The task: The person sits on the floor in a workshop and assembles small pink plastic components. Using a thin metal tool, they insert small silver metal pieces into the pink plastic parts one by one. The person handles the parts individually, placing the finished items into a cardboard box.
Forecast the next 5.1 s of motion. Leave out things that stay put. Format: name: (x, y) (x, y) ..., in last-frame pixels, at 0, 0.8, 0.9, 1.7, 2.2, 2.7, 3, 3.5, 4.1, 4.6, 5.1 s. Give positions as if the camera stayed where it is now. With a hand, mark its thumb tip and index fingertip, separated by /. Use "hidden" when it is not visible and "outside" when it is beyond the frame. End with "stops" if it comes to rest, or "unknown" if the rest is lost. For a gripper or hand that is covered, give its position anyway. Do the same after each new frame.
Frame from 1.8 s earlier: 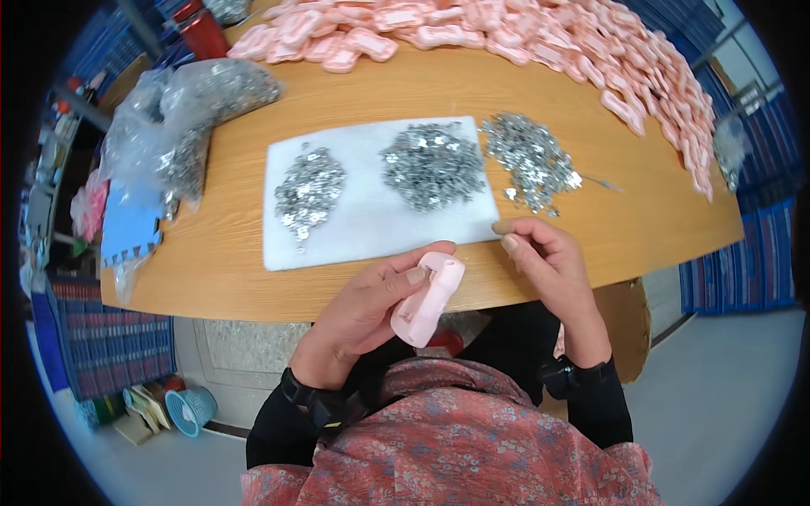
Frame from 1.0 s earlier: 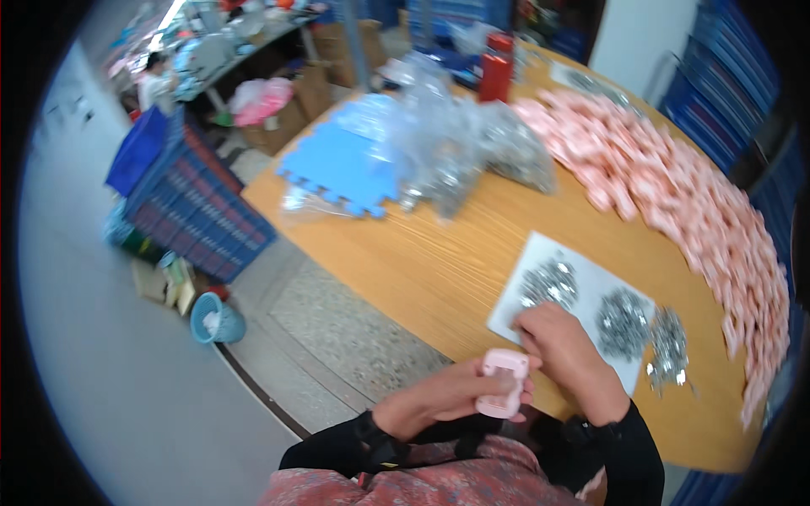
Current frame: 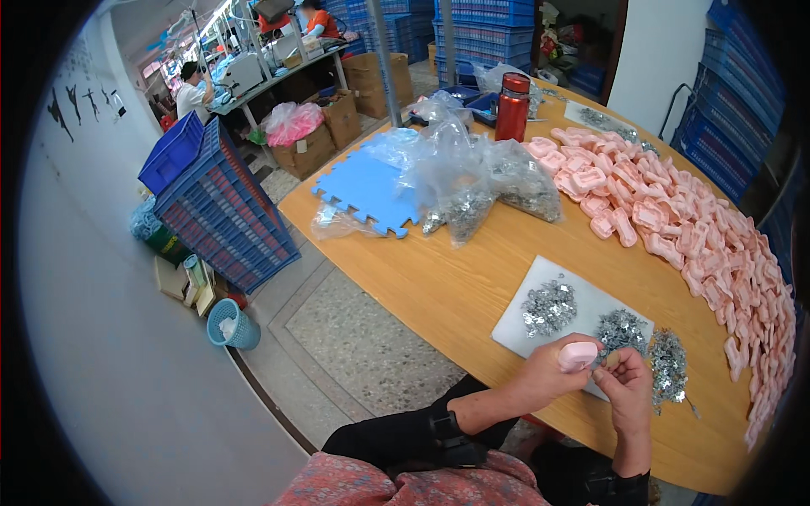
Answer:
pink plastic battery casing: (577, 357) (578, 357) (576, 361) (575, 401) (574, 402) (576, 405) (578, 401) (584, 400) (586, 401) (591, 407) (598, 414)
small silver metal contact: (596, 364) hidden hidden hidden (582, 387) hidden hidden hidden hidden hidden hidden
left hand: (589, 373)/(598, 348) (590, 378)/(601, 361) (585, 362)/(596, 352) (580, 363)/(596, 387) (577, 361)/(597, 382) (580, 369)/(597, 388) (585, 366)/(600, 383) (591, 364)/(607, 381) (593, 365)/(608, 382) (602, 370)/(615, 382) (608, 383)/(620, 392)
right hand: (598, 373)/(608, 364) (604, 391)/(616, 380) (606, 387)/(618, 374) (593, 398)/(603, 384) (596, 410)/(603, 394) (591, 420)/(597, 398) (591, 422)/(597, 400) (599, 420)/(604, 398) (602, 420)/(605, 405) (623, 405)/(624, 394) (623, 408)/(625, 399)

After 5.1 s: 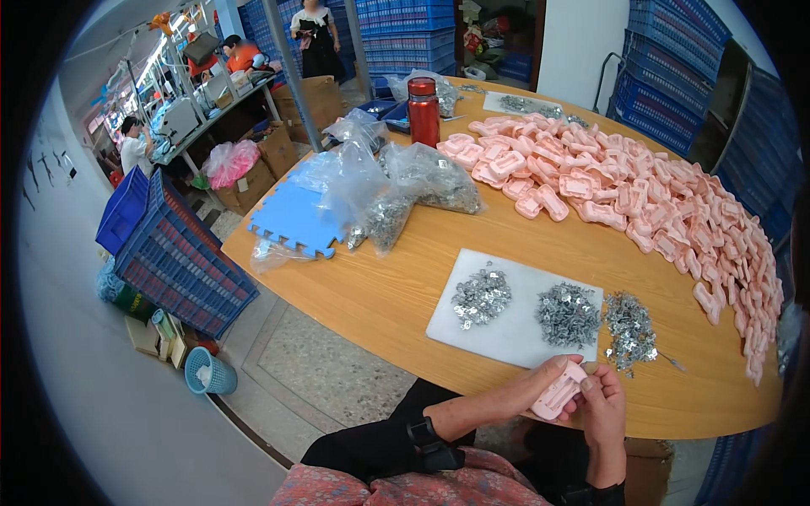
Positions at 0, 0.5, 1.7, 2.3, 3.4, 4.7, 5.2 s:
left hand: (560, 359)/(580, 364) (569, 387)/(576, 371) (559, 380)/(565, 358) stops

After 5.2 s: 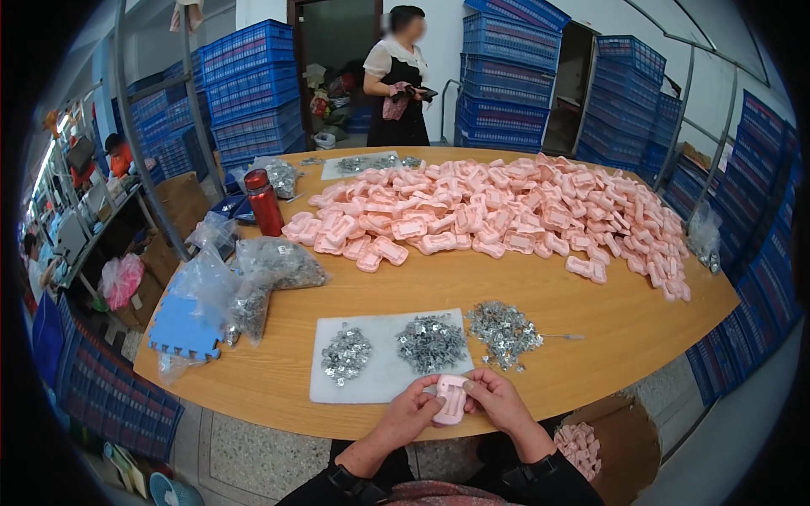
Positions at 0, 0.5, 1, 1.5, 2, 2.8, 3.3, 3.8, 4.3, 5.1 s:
left hand: (441, 400)/(440, 381) (453, 337)/(450, 310) (454, 198)/(440, 190) (434, 255)/(429, 248) (454, 241)/(453, 239) (441, 254)/(435, 252) (443, 258)/(437, 257) (431, 268)/(424, 265) (416, 330)/(409, 327) (398, 410)/(394, 408)
right hand: (468, 384)/(463, 383) (475, 375)/(468, 377) (465, 378)/(458, 381) (475, 373)/(479, 366) (413, 344)/(405, 332) (349, 371)/(359, 365) (350, 375)/(360, 369) (399, 379)/(401, 381) (478, 383)/(479, 391) (497, 387)/(496, 398)

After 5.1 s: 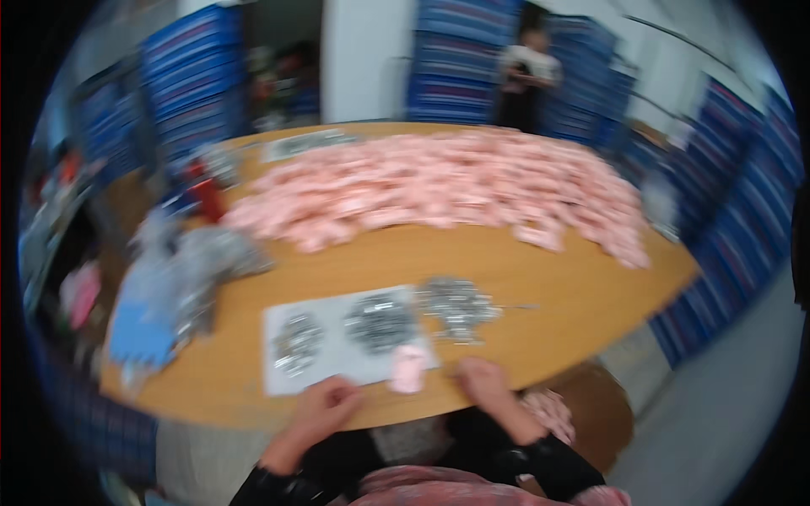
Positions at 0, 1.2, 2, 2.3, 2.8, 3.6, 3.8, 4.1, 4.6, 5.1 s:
pink plastic battery casing: (408, 369) (408, 369) (408, 369) (408, 369) (415, 369) (428, 384) (420, 401) (414, 403) (411, 404) (405, 390)
left hand: (363, 397)/(359, 395) (358, 395)/(353, 395) (362, 397)/(360, 398) (359, 396)/(355, 397) (412, 386)/(395, 352) (425, 397)/(416, 353) (417, 390)/(430, 375) (414, 391)/(429, 376) (405, 398)/(420, 370) (397, 361)/(416, 356)
right hand: (463, 366)/(463, 377) (463, 364)/(458, 378) (463, 366)/(461, 381) (466, 363)/(461, 378) (472, 363)/(467, 380) (449, 370)/(439, 369) (439, 382)/(428, 381) (434, 384)/(427, 383) (432, 388)/(426, 380) (499, 344)/(500, 340)

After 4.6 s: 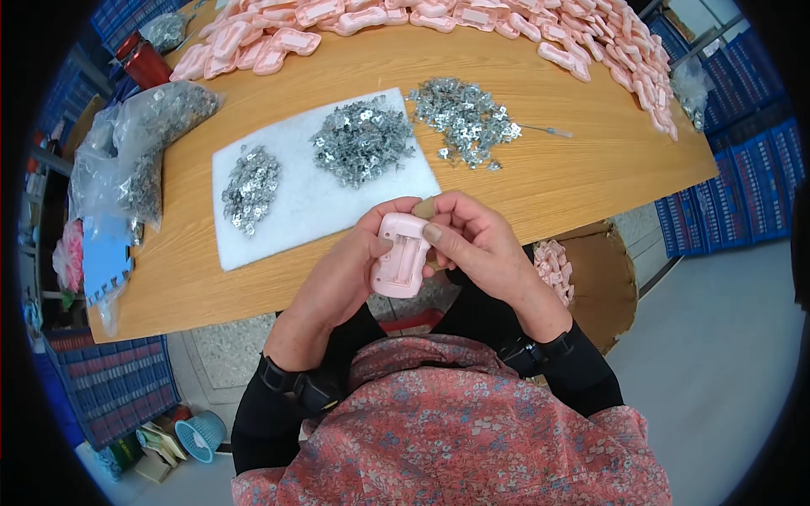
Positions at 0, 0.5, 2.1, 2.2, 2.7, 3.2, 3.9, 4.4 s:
pink plastic battery casing: (401, 256) (388, 236) (389, 228) (390, 227) (399, 234) (410, 253) (346, 244) (392, 240)
thin metal screwdriver tool: (547, 129) (547, 129) (454, 202) (446, 206) (437, 185) (430, 193) (424, 201) (426, 194)
left hand: (391, 248)/(411, 203) (376, 192)/(404, 183) (370, 188)/(399, 180) (369, 188)/(399, 181) (388, 202)/(406, 193) (401, 228)/(409, 201) (336, 204)/(388, 210) (377, 216)/(382, 202)
right hand: (430, 230)/(421, 218) (518, 168)/(519, 164) (467, 212)/(460, 197) (454, 215)/(451, 199) (424, 209)/(423, 203) (420, 217)/(415, 203) (411, 222)/(409, 212) (415, 226)/(413, 204)

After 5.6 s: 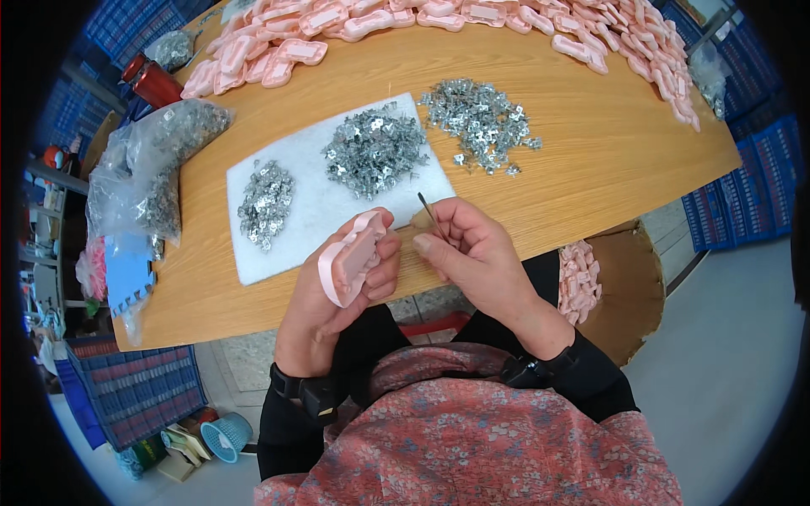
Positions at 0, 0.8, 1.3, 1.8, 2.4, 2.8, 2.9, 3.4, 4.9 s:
pink plastic battery casing: (352, 258) (345, 258) (355, 248) (365, 241) (405, 289) (349, 262) stops
thin metal screwdriver tool: (432, 216) (448, 203) (444, 209) (443, 265) (452, 247) (529, 164) (534, 167) (530, 177) (434, 190)
small silver metal contact: hidden hidden hidden hidden hidden hidden hidden (481, 186) (405, 226)
left hand: (357, 224)/(392, 217) (335, 228)/(393, 222) (342, 218)/(390, 202) (349, 210)/(375, 185) (417, 274)/(438, 244) (352, 237)/(379, 219) (350, 238)/(377, 220) (352, 242)/(375, 218) (319, 218)/(379, 214)
right hand: (418, 241)/(417, 225) (422, 236)/(422, 218) (421, 238)/(425, 220) (402, 286)/(416, 245) (445, 270)/(436, 237) (515, 173)/(516, 164) (514, 174)/(516, 163) (507, 179)/(511, 165) (410, 226)/(415, 209)

